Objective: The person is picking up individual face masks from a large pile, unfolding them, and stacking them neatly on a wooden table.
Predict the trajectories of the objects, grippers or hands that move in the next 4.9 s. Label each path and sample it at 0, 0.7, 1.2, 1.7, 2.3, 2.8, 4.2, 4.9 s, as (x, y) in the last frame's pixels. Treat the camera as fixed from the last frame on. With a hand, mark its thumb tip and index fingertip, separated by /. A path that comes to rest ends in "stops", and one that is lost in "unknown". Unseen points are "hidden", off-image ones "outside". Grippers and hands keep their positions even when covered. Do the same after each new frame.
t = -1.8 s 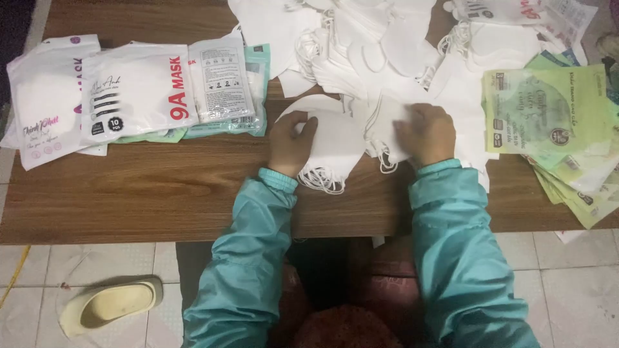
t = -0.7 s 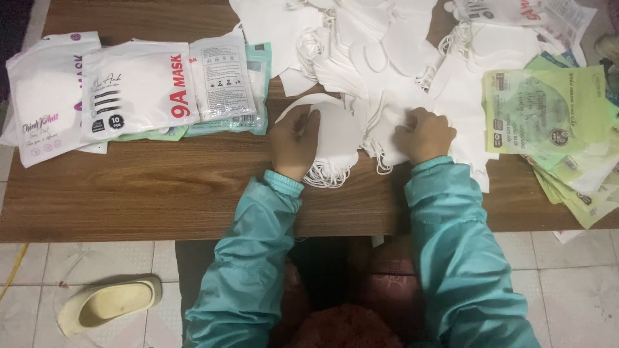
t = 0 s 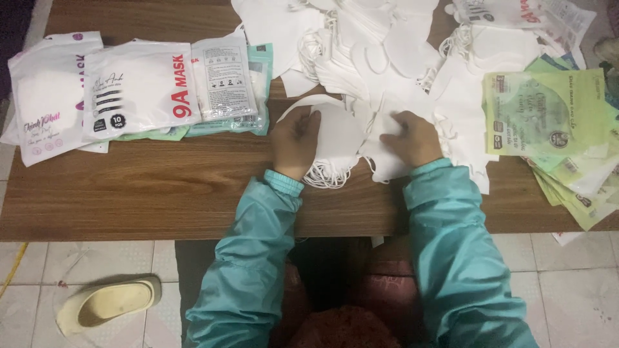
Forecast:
white folded face mask: (389, 145) (358, 159) (352, 158) (340, 143) (334, 141) (334, 141) hidden hidden
white folded face mask: hidden hidden hidden (395, 133) (396, 136) (373, 140) (342, 148) hidden
white folded face mask: hidden hidden hidden hidden hidden hidden (398, 127) (342, 153)
left hand: (314, 113)/(314, 111) (335, 123)/(334, 119) (343, 133)/(342, 124) (322, 122)/(321, 115) (320, 119)/(321, 115) (319, 118)/(319, 113) (319, 127)/(328, 119) (332, 121)/(330, 122)
right hand: (384, 139)/(395, 119) (362, 147)/(361, 141) (350, 144)/(353, 139) (398, 133)/(414, 114) (408, 131)/(413, 120) (368, 130)/(376, 112) (418, 126)/(422, 114) (355, 142)/(355, 126)

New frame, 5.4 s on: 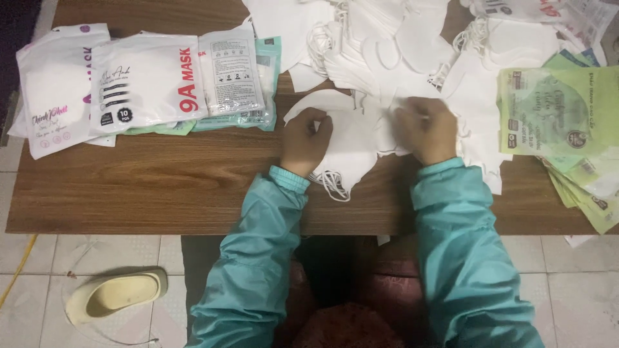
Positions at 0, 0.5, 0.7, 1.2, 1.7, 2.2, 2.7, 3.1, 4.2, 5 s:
white folded face mask: hidden (406, 123) (409, 122) (406, 106) (348, 141) (343, 129) (317, 109) (306, 103) (308, 105) (335, 129)
stack of white face masks: (339, 147) (339, 147) (339, 147) (339, 147) (339, 147) (339, 147) (339, 147) (331, 158) (416, 119) (422, 116)
left hand: (326, 119)/(326, 116) (322, 122)/(321, 119) (320, 116)/(320, 113) (316, 109)/(318, 106) (321, 109)/(325, 108) (317, 106)/(317, 104) (275, 95)/(278, 89) (262, 91)/(265, 87) (263, 90)/(266, 87) (316, 106)/(318, 100)
right hand: (401, 112)/(412, 100) (409, 129)/(430, 113) (426, 122)/(433, 111) (436, 94)/(445, 83) (368, 127)/(370, 117) (390, 110)/(388, 102) (367, 129)/(371, 113) (324, 164)/(344, 121) (429, 125)/(462, 93) (440, 119)/(447, 111)

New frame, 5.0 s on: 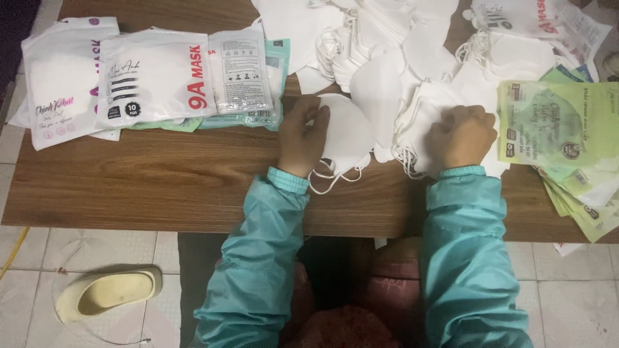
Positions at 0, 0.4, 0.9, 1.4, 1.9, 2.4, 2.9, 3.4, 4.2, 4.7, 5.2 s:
white folded face mask: (427, 124) (406, 142) (365, 156) (348, 139) (348, 138) (348, 138) hidden hidden hidden hidden hidden
white folded face mask: hidden hidden hidden (425, 123) (425, 128) (405, 146) (364, 153) (350, 147) (356, 157) (354, 151) (348, 141)
left hand: (323, 108)/(325, 103) (330, 113)/(331, 108) (348, 120)/(348, 117) (338, 120)/(337, 112) (337, 120)/(339, 111) (336, 113)/(334, 106) (351, 119)/(347, 115) (338, 114)/(338, 112) (345, 122)/(345, 119) (342, 128)/(340, 116) (334, 124)/(330, 97)
right hand: (442, 127)/(449, 119) (418, 132)/(424, 118) (374, 139)/(373, 131) (426, 115)/(436, 105) (436, 127)/(443, 117) (413, 132)/(418, 120) (378, 131)/(383, 118) (371, 122)/(373, 120) (366, 134)/(368, 115) (397, 112)/(396, 106) (436, 127)/(447, 110)

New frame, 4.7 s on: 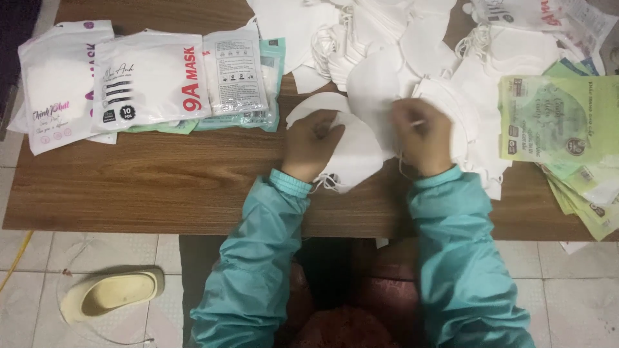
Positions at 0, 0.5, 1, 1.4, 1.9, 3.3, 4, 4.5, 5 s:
white folded face mask: (352, 151) (346, 140) (346, 140) hidden hidden hidden hidden hidden hidden
white folded face mask: hidden (425, 125) (412, 150) (365, 135) (354, 136) (364, 142) (359, 151) (359, 148) (376, 146)
left hand: (339, 127)/(337, 115) (331, 124)/(326, 97) (331, 123)/(340, 120) (331, 116)/(340, 108) (332, 113)/(335, 109) (361, 126)/(355, 112) (345, 128)/(344, 111) (337, 125)/(340, 107) (328, 124)/(332, 105)
right hand: (395, 111)/(394, 104) (436, 125)/(447, 107) (430, 131)/(423, 123) (392, 127)/(390, 128) (378, 132)/(384, 135) (376, 141)/(379, 108) (380, 146)/(368, 135) (377, 143)/(373, 110) (395, 136)/(393, 104)

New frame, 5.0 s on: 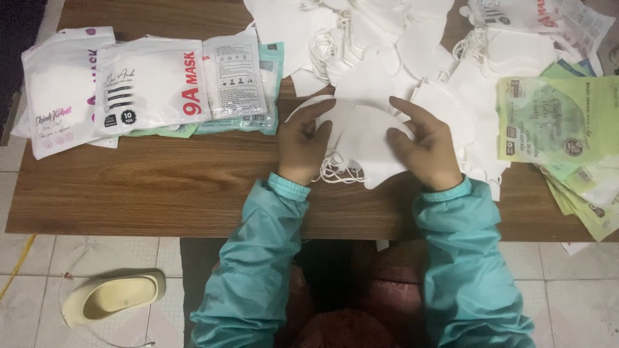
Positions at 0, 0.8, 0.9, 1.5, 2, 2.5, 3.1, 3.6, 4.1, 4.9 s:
white folded face mask: (374, 147) (389, 153) (384, 153) (387, 150) (351, 131) (355, 163) (351, 145) (343, 138) hidden hidden
white folded face mask: hidden hidden hidden hidden hidden hidden (426, 121) (427, 111) (363, 134) (346, 139)
left hand: (327, 126)/(330, 107) (325, 119)/(309, 77) (325, 121)/(314, 81) (319, 121)/(310, 87) (384, 163)/(387, 127) (347, 139)/(346, 130) (332, 134)/(335, 102) (323, 125)/(330, 116) (352, 129)/(348, 120) (328, 124)/(331, 118)
right hand: (393, 137)/(390, 104) (411, 136)/(398, 128) (404, 133)/(391, 122) (409, 128)/(397, 118) (379, 128)/(376, 119) (374, 139)/(368, 128) (437, 132)/(454, 105) (451, 112)/(463, 89) (398, 149)/(383, 129) (436, 129)/(448, 117)

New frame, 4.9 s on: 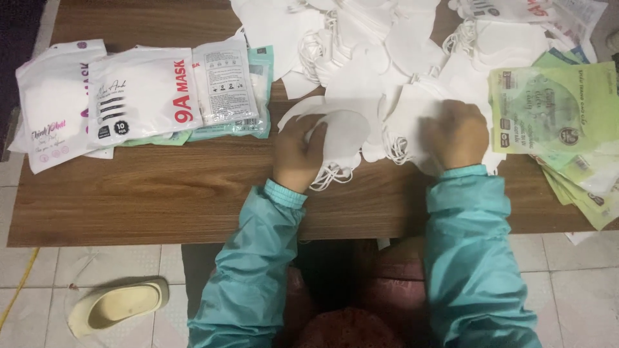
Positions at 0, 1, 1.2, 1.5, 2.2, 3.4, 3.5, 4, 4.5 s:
white folded face mask: (418, 118) (359, 146) (362, 139) (351, 144) (348, 155) (341, 140) (340, 140) (341, 139) hidden
white folded face mask: hidden hidden hidden hidden hidden (424, 115) (424, 115) (421, 118) (355, 138)
left hand: (320, 123)/(324, 118) (314, 119)/(322, 110) (316, 118)/(318, 108) (339, 128)/(334, 112) (343, 133)/(344, 125) (328, 125)/(328, 118) (329, 125)/(329, 118) (326, 124)/(329, 116) (331, 126)/(334, 119)
right hand: (432, 124)/(444, 110) (382, 142)/(381, 125) (386, 132)/(394, 96) (376, 134)/(367, 127) (377, 122)/(375, 117) (439, 132)/(452, 116) (439, 131)/(457, 114) (430, 115)/(450, 85) (387, 146)/(376, 132)

